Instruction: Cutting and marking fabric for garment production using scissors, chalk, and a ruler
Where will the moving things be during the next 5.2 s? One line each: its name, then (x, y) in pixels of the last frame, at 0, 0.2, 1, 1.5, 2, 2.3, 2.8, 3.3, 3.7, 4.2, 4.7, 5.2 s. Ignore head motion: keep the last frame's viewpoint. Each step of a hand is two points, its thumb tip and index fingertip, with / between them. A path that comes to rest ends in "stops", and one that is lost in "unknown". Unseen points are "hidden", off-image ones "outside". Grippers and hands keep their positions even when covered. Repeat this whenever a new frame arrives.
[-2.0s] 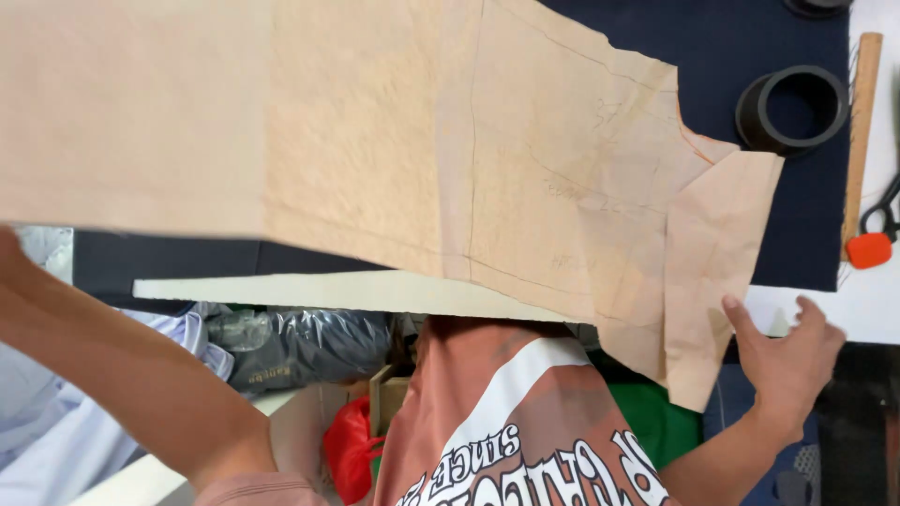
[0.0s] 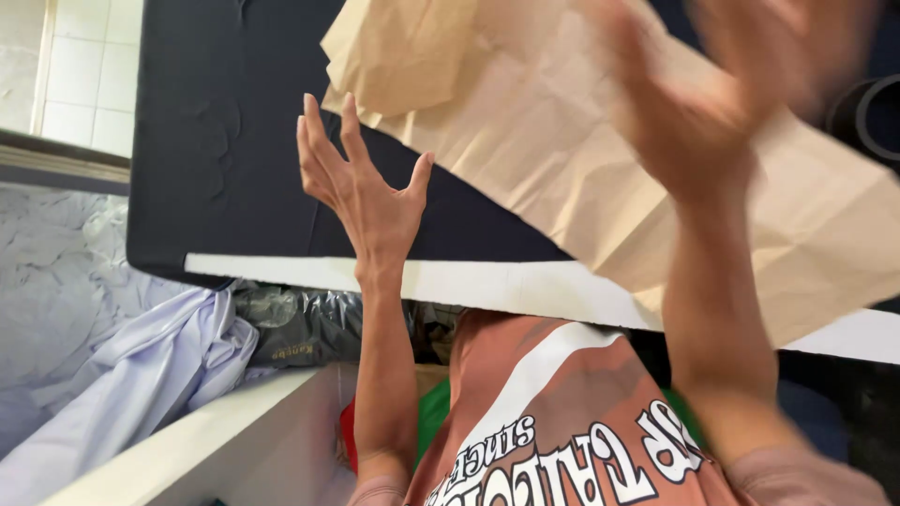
brown paper trouser pattern: (619, 155) (557, 165) (604, 167) (514, 127) (481, 114) (494, 110) (500, 114) (525, 111) (524, 116) (524, 116) (515, 112) (514, 123)
black ring weight: (872, 122) (872, 122) (872, 122) (872, 122) (872, 122) (872, 122) outside outside outside (878, 281) (841, 282) (841, 282)
left hand: (429, 152)/(352, 99) (434, 101)/(368, 33) outside (107, 81)/(104, 78) (152, 118)/(149, 121) (289, 66)/(258, 62) (764, 177)/(768, 141) (787, 191)/(791, 150) (787, 192)/(792, 150) (789, 190)/(793, 150) (779, 198)/(784, 153) (783, 172)/(789, 125)
right hand: (628, 18)/outside (854, 265)/(871, 271) (805, 371)/(841, 377) (843, 242)/(875, 241) (802, 134)/(850, 111) (889, 141)/outside (856, 161)/outside unknown

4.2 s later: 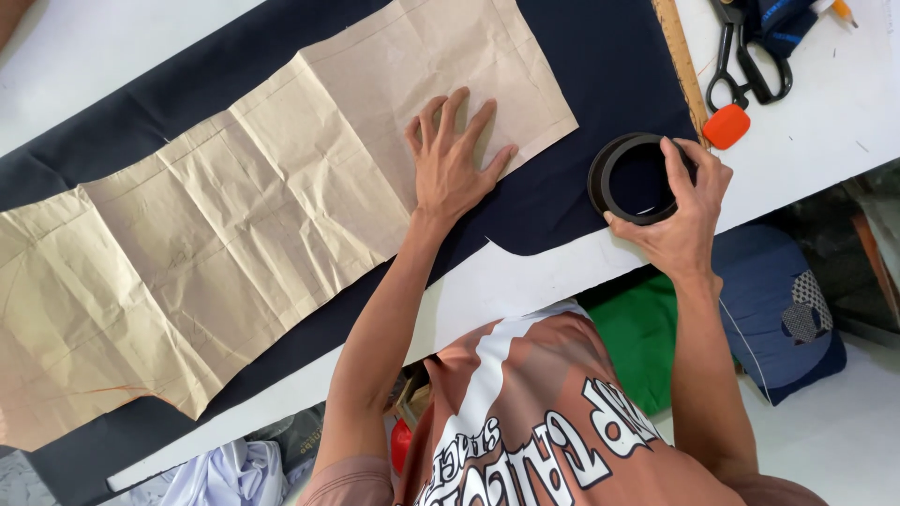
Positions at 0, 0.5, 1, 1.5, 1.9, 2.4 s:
brown paper trouser pattern: (256, 218) (252, 214) (262, 220) (266, 218) (303, 183) (283, 202)
black ring weight: (638, 179) (617, 191) (617, 191) (617, 191) (617, 191) hidden
left hand: (514, 145)/(493, 108) (517, 152)/(496, 107) (476, 151)/(458, 102) (288, 213)/(234, 193) (222, 207)/(160, 199) (51, 225)/outside
right hand: (605, 210)/(663, 139) (583, 94)/(590, 68) (537, 109)/(537, 49) (544, 107)/(540, 50) (496, 129)/(514, 46) (507, 124)/(517, 45)

